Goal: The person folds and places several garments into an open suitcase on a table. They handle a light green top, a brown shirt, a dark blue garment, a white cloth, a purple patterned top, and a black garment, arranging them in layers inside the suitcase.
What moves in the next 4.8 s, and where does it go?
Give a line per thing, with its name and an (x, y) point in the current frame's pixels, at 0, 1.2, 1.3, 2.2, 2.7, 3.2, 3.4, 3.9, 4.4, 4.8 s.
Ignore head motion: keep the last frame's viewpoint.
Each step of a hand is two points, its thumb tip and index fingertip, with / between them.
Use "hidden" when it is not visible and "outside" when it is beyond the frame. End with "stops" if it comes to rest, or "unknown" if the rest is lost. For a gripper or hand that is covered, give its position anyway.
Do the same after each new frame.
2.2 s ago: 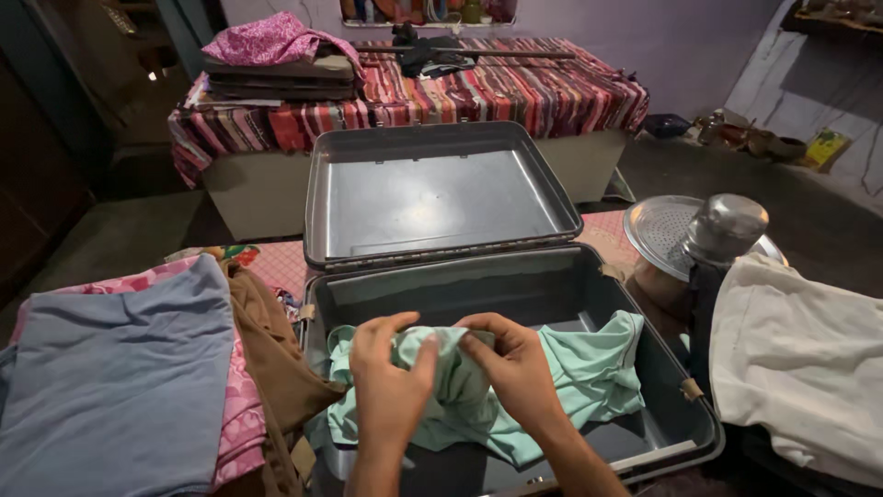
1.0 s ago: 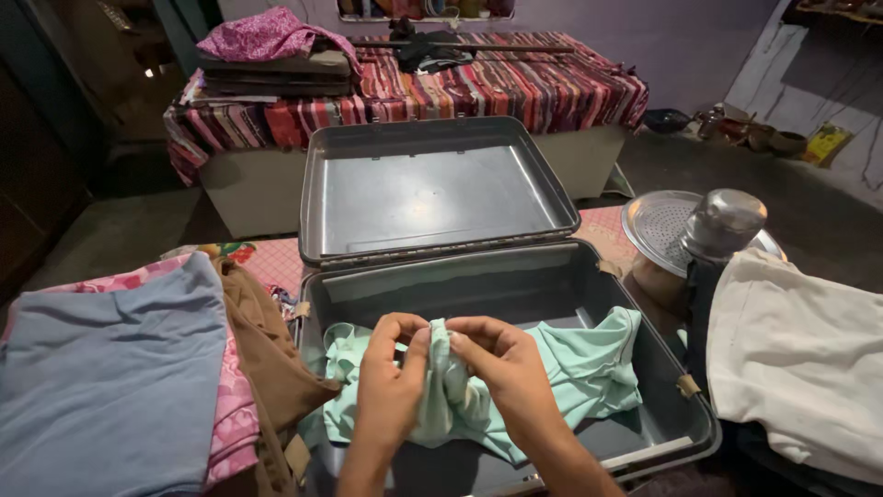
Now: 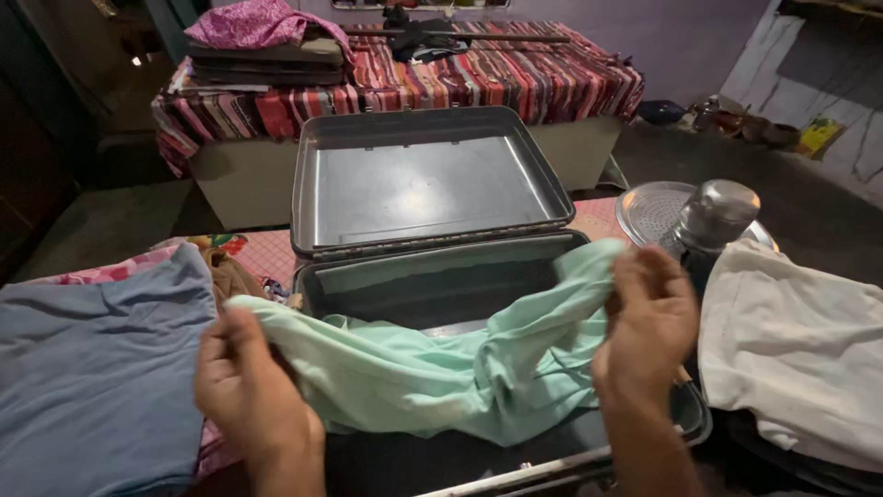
light green top: (448, 370) (482, 394) (478, 399) (493, 350) (462, 307) (473, 222) (435, 171) (376, 115) (446, 206) (479, 241)
left hand: (238, 314)/(251, 317) (465, 329)/(447, 332) (452, 327)/(437, 333) (398, 206)/(406, 222) (262, 11)/(276, 32) outside outside unknown
right hand: (628, 263)/(645, 252) (468, 348)/(473, 286) (466, 355)/(462, 291) (446, 412)/(485, 390) (578, 308)/(567, 316) outside/(636, 26) outside outside outside outside

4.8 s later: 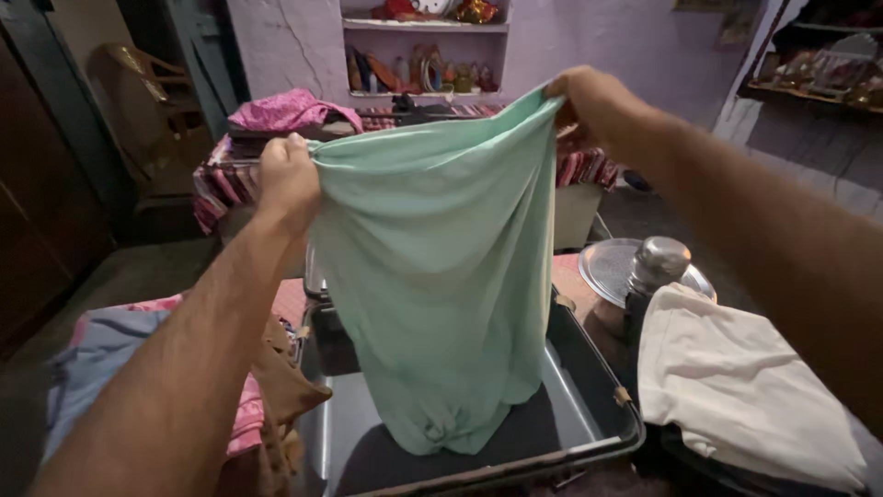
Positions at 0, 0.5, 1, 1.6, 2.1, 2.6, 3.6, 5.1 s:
light green top: (441, 269) (478, 339) (472, 330) (433, 172) (382, 198) (406, 192) (441, 404) (442, 412)
left hand: (295, 133)/(307, 148) (437, 313)/(419, 280) (395, 272)/(397, 267) (285, 27)/(278, 7) (218, 21)/(202, 10) (274, 47)/(268, 42) (353, 440)/(359, 431) (407, 461)/(400, 434)
right hand: (554, 85)/(546, 106) (537, 221)/(524, 234) (573, 271)/(578, 258) (536, 38)/(537, 30) (515, 44)/(519, 40) (521, 58)/(521, 55) (537, 413)/(528, 409) (490, 392)/(512, 386)

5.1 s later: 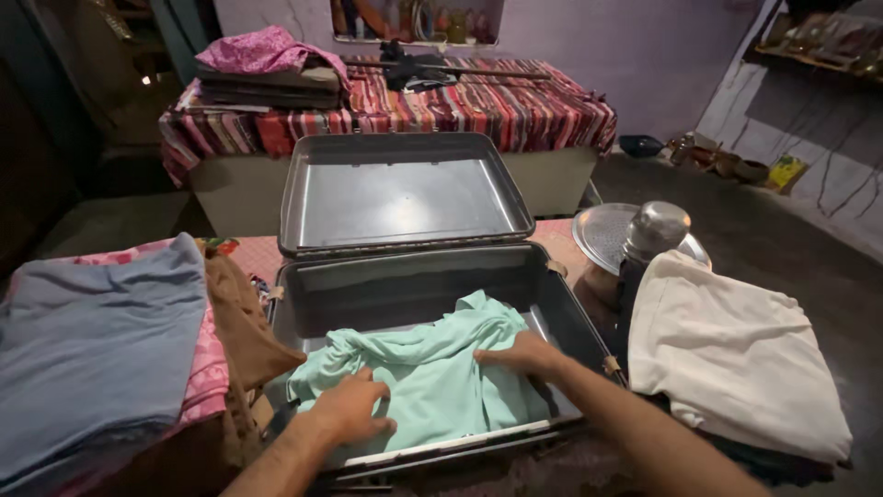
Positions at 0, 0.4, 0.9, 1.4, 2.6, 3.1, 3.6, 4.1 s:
light green top: (428, 380) (420, 381) (463, 345) (453, 314) (432, 227) (417, 369) (398, 389) (393, 384)
left hand: (391, 430)/(383, 403) (393, 432)/(384, 404) (410, 357)/(396, 306) (436, 270)/(451, 247) (388, 193)/(405, 177) (378, 345)/(387, 353) (359, 376)/(353, 385) (354, 386)/(342, 340)
right hand: (479, 359)/(501, 353) (477, 363)/(484, 355) (494, 285)/(480, 265) (475, 251)/(450, 228) (462, 213)/(446, 185) (454, 355)/(441, 347) (424, 373)/(418, 364) (420, 373)/(422, 337)

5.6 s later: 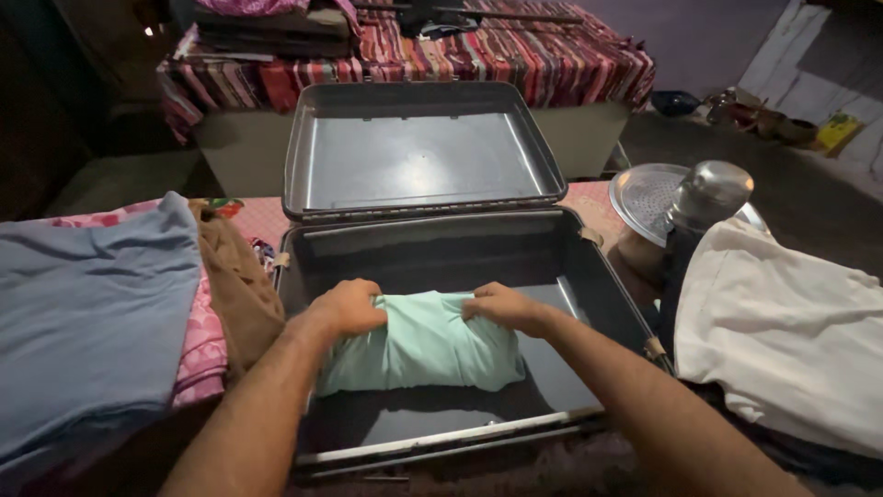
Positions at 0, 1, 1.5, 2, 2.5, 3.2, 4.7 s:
light green top: (421, 342) (414, 343) (408, 332) (383, 283) (375, 285) (374, 290) (365, 304)
left hand: (383, 316)/(378, 306) (399, 394)/(412, 316) (402, 337)/(412, 310) (371, 289)/(379, 264) (348, 308)/(364, 269) (341, 297)/(357, 269) (351, 396)/(342, 389)
right hand: (466, 312)/(467, 321) (444, 402)/(430, 315) (460, 352)/(431, 312) (418, 287)/(399, 263) (428, 301)/(397, 267) (440, 290)/(424, 270) (466, 286)/(467, 294)

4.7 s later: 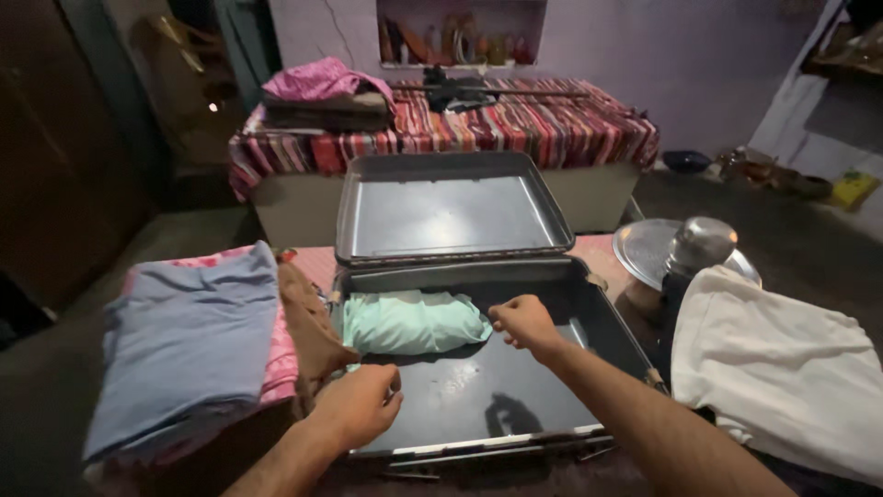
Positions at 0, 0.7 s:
left hand: (398, 399)/(390, 393) (291, 425)/(283, 408)
right hand: (495, 312)/(496, 320) (364, 397)/(379, 378)

